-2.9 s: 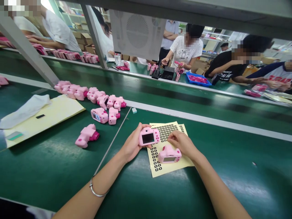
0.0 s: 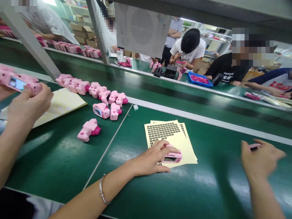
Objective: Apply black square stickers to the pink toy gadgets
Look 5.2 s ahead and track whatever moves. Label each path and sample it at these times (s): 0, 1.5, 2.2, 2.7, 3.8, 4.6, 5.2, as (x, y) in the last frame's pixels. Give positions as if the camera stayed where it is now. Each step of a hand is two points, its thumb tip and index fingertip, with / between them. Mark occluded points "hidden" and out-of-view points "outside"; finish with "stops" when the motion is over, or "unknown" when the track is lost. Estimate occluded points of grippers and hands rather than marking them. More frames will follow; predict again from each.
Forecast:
pink toy camera: (254, 147) (254, 156) hidden hidden hidden hidden hidden
pink toy camera: (172, 156) (163, 149) (164, 151) (163, 151) (187, 154) hidden hidden
pink toy camera: (89, 130) (89, 130) (89, 130) (89, 130) (89, 130) (124, 145) (166, 146)
left hand: (171, 175)/(180, 153) (169, 158)/(170, 140) (172, 162)/(171, 143) (166, 145)/(171, 143) (170, 170)/(173, 144) (133, 152)/(129, 133) (127, 127)/(125, 111)
right hand: (240, 140)/(252, 137) (167, 142)/(167, 144) (166, 143)/(173, 146) (168, 147)/(170, 143) (199, 154)/(198, 151) unknown

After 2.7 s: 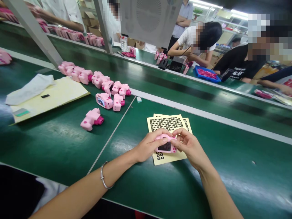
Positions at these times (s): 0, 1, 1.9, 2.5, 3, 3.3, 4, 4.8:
pink toy camera: (166, 144) (189, 148) hidden hidden hidden hidden outside outside
pink toy camera: (92, 119) (92, 119) (125, 135) (168, 139) (170, 140) (170, 140) (177, 137) (189, 136)
pink toy camera: (118, 102) (118, 102) (118, 102) (118, 102) (126, 115) (141, 133) (147, 115) (164, 142)
left hand: (169, 138)/(174, 137) (172, 163)/(176, 137) (135, 143)/(131, 124) (130, 118)/(128, 102) (128, 122)/(131, 111) (141, 143)/(145, 128) (159, 118)/(158, 107) (178, 141)/(176, 136)
right hand: (171, 140)/(172, 136) (201, 150)/(200, 147) unknown

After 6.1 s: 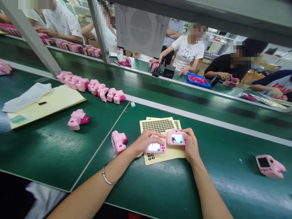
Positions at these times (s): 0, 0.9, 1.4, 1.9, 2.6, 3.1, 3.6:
pink toy camera: (176, 138) (174, 139) (183, 131) (180, 132) stops
pink toy camera: (156, 145) (156, 145) (153, 143) (149, 138) (150, 140) stops
left hand: (166, 143)/(166, 139) (166, 142)/(166, 138) (153, 122)/(163, 136) (147, 119)/(160, 130) (146, 119)/(160, 132) (147, 120)/(161, 134) (150, 121)/(159, 139)
right hand: (183, 133)/(182, 134) (179, 133)/(178, 134) (189, 132)/(188, 129) (159, 150)/(158, 151) (158, 154)/(158, 157) (155, 135)/(156, 138) (155, 136)/(155, 139)

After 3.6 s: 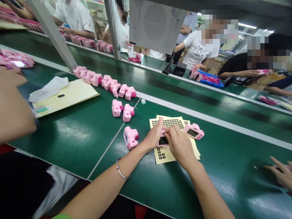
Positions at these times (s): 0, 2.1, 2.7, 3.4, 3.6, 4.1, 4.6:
pink toy camera: (193, 131) (193, 130) (175, 129) (176, 132) stops
pink toy camera: (163, 138) (283, 170) (283, 170) (283, 170) (283, 170) (283, 170) hidden
left hand: (162, 118)/(171, 136) (194, 134)/(195, 124) (177, 128)/(175, 122) (177, 126)/(182, 123) (172, 119)/(182, 125) (174, 121)/(183, 125) (174, 122)/(183, 126)
right hand: (167, 133)/(166, 137) (235, 149)/(233, 146) (165, 154)/(165, 157) (173, 148)/(173, 150) (181, 132)/(182, 134) (180, 129)/(181, 131) (179, 129)/(179, 131)

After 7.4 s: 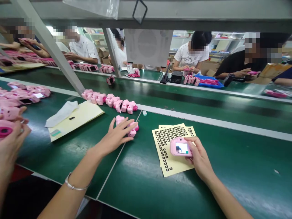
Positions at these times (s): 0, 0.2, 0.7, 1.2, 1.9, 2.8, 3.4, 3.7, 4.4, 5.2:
pink toy camera: (181, 147) (181, 147) (186, 147) (187, 146) (185, 147) (185, 146) (172, 139) stops
pink toy camera: (132, 128) (143, 143) (151, 144) (163, 146) (163, 148) (163, 148) (156, 143) (156, 145) (161, 153) (163, 153)
left hand: (132, 135)/(138, 125) (141, 145)/(147, 138) (158, 144)/(156, 139) (172, 142)/(169, 139) (172, 146)/(169, 142) (171, 145)/(169, 141) (161, 130)/(161, 135) (158, 127)/(163, 138) (161, 130)/(171, 146) (162, 134)/(173, 147)
right hand: (188, 141)/(184, 142) (188, 142)/(183, 141) (192, 141)/(188, 142) (196, 141)/(191, 141) (195, 142)/(191, 142) (194, 141)/(190, 141) (179, 156)/(179, 155) (175, 169)/(175, 172) (170, 151)/(171, 154) (167, 150)/(175, 149)

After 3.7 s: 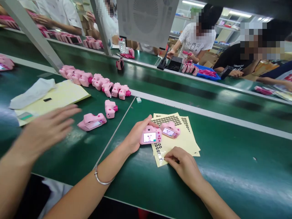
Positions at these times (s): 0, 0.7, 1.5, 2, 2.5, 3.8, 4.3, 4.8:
pink toy camera: (170, 130) (170, 130) (170, 130) (170, 130) (170, 130) (164, 124) (162, 130) (163, 130)
pink toy camera: (151, 136) (156, 146) (158, 144) (163, 142) (169, 143) (281, 162) stops
left hand: (153, 116)/(157, 128) (156, 120)/(165, 137) (157, 124)/(167, 137) (169, 135)/(170, 131) (168, 136)/(171, 132) (173, 128)/(169, 118) (171, 133)/(167, 122) (167, 124)/(168, 123)
right hand: (166, 159)/(166, 161) (164, 142)/(165, 144) (161, 141)/(169, 139) (170, 141)/(169, 136) (172, 144)/(172, 138) (216, 144)/(215, 142) (164, 160)/(163, 163) (170, 149)/(170, 151)

